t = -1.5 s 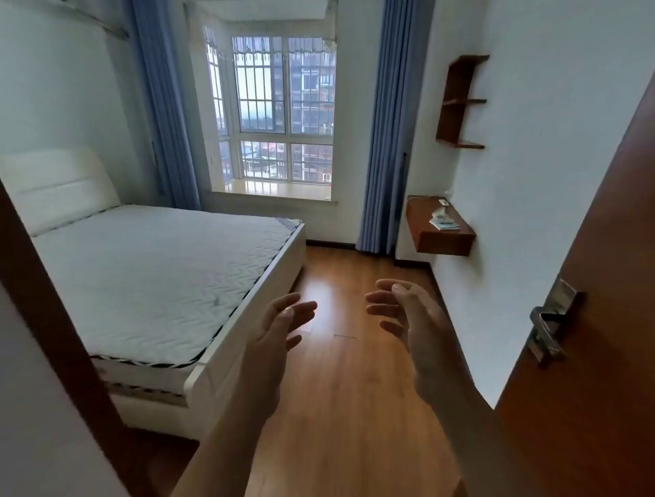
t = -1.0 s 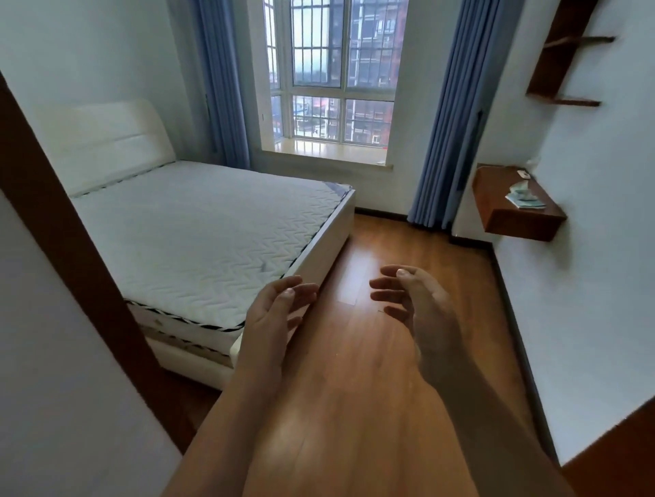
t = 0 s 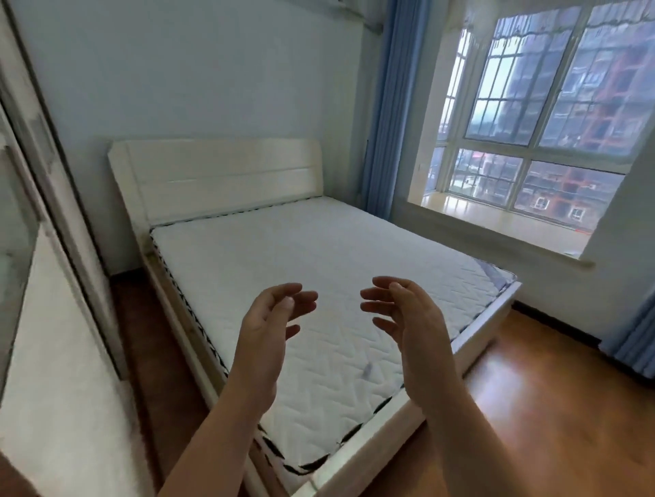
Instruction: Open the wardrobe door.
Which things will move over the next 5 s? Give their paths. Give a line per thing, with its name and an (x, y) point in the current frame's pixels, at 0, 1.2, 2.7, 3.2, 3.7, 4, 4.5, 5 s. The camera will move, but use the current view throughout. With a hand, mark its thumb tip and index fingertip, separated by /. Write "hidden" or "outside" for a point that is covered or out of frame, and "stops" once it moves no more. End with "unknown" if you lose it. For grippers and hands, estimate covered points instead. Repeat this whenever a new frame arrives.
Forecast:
left hand: (285, 299)/(306, 287) (146, 207)/(160, 196) (89, 166)/(98, 157) (86, 171)/(94, 165) (61, 147)/(68, 140) (54, 149)/(61, 142) (39, 149)/(46, 141) (20, 140)/(25, 131)
right hand: (391, 285)/(368, 281) (217, 196)/(204, 195) (151, 159)/(138, 157) (135, 163)/(123, 161) (102, 135)/(92, 133) (90, 137)/(79, 135) (69, 139)/(61, 139) (40, 129)/(33, 128)

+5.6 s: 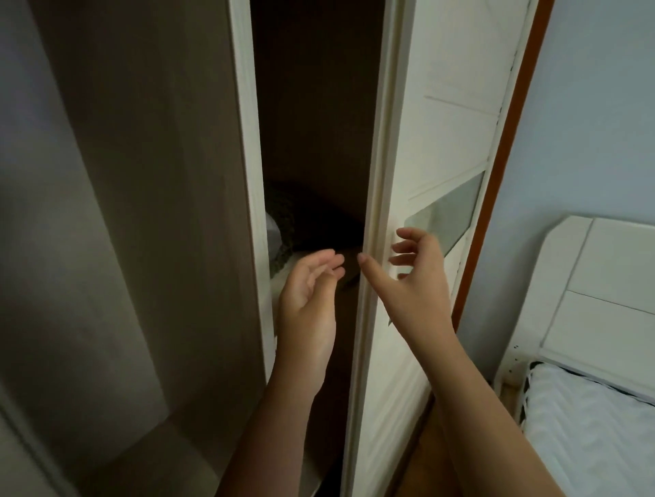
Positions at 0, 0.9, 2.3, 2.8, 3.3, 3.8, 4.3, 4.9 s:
white sliding wardrobe door: (435, 220) (439, 223) (471, 191) (480, 185) (487, 181) (492, 179) (494, 176) (482, 169)
left hand: (333, 263)/(344, 244) (386, 229)/(397, 204) (446, 204)/(440, 182) (453, 197)/(446, 177) (462, 193)/(452, 175) (465, 192)/(455, 176) (467, 190)/(457, 173) (392, 184)/(400, 175)
right hand: (359, 250)/(396, 221) (380, 242)/(407, 206) (437, 205)/(451, 185) (444, 199)/(458, 184) (450, 198)/(462, 183) (453, 194)/(466, 181) (456, 195)/(467, 181) (421, 157)/(423, 143)

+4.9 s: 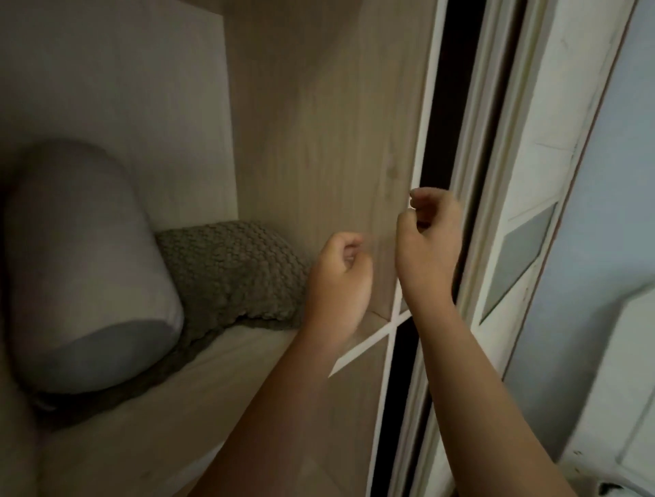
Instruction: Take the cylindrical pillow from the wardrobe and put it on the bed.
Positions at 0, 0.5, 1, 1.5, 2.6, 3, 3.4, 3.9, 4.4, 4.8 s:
gray cylindrical pillow: (90, 272) (90, 272) (95, 239) (87, 246) (245, 215) (283, 215) (356, 280) (477, 380) outside outside
left hand: (361, 248)/(373, 236) (213, 259)/(206, 230) (132, 309)/(84, 277) (126, 294)/(75, 270) (223, 217)/(202, 215) (271, 247)/(240, 216) (318, 311)/(302, 252) (408, 430)/(400, 319) outside outside
right hand: (409, 209)/(413, 188) (240, 226)/(237, 212) (127, 268)/(158, 266) (107, 272)/(151, 284) (302, 245)/(298, 222) (337, 232)/(338, 237) (414, 269)/(366, 273) (624, 448)/(508, 383) unknown

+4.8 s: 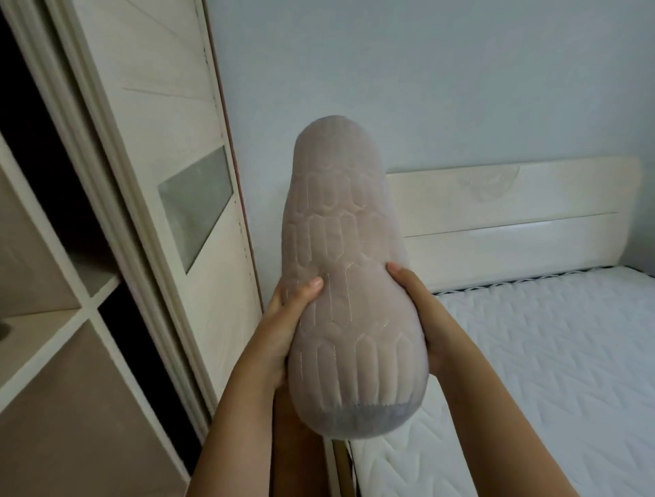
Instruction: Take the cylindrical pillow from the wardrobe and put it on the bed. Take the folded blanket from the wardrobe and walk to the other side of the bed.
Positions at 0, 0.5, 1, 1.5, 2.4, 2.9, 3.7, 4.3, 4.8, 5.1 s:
gray cylindrical pillow: (348, 275) (393, 238) (407, 237) (397, 229) (412, 260) (402, 286) (397, 291) (390, 294) stops
left hand: (323, 281)/(313, 269) (373, 240)/(366, 236) (389, 233)/(382, 233) (382, 220)/(378, 227) (398, 249)/(400, 251) (395, 287)/(391, 276) (379, 297)/(385, 293) (371, 269)/(377, 266) (341, 239)/(347, 235) (318, 226)/(324, 221)
right hand: (387, 266)/(359, 271) (422, 230)/(400, 236) (434, 228)/(416, 237) (412, 228)/(411, 237) (411, 264)/(413, 270) (396, 292)/(401, 298) (393, 301)/(399, 299) (392, 271)/(391, 267) (363, 233)/(360, 227) (339, 218)/(335, 213)

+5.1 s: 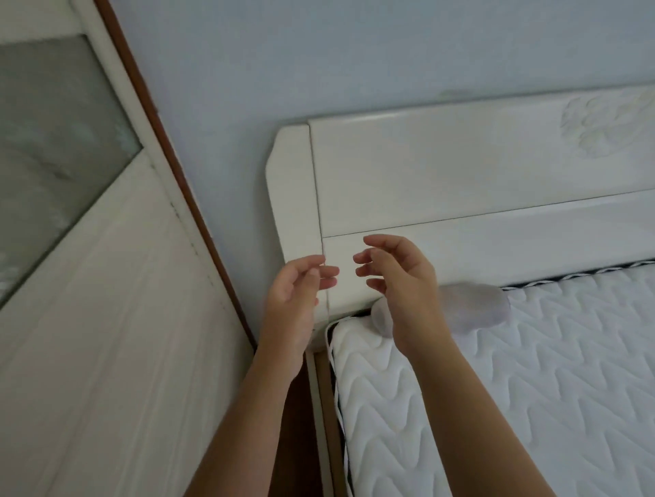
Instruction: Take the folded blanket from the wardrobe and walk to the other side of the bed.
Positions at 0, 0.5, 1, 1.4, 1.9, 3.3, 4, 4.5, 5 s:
left hand: (316, 266)/(331, 255) (77, 348)/(100, 317) unknown
right hand: (371, 250)/(363, 239) (164, 307)/(116, 307) unknown

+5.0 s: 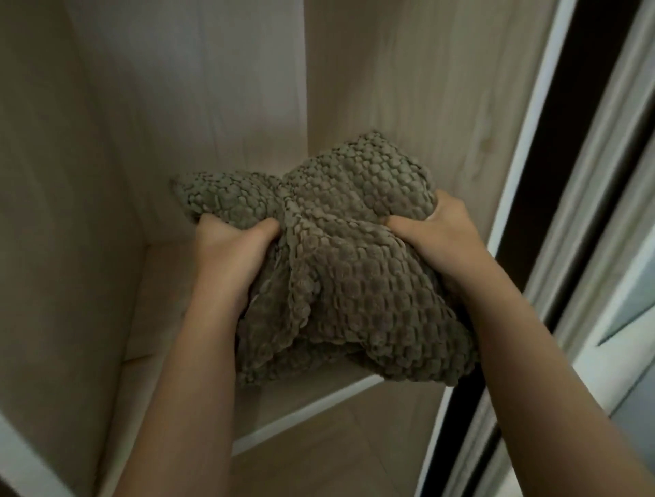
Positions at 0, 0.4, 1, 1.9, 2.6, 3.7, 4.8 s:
olive knitted folded blanket: (333, 266) (416, 281) (606, 361) outside hidden hidden hidden
left hand: (278, 214)/(251, 202) (399, 211)/(350, 195) (641, 362)/(545, 263) unknown
right hand: (373, 214)/(394, 195) (491, 251)/(519, 209) outside unknown

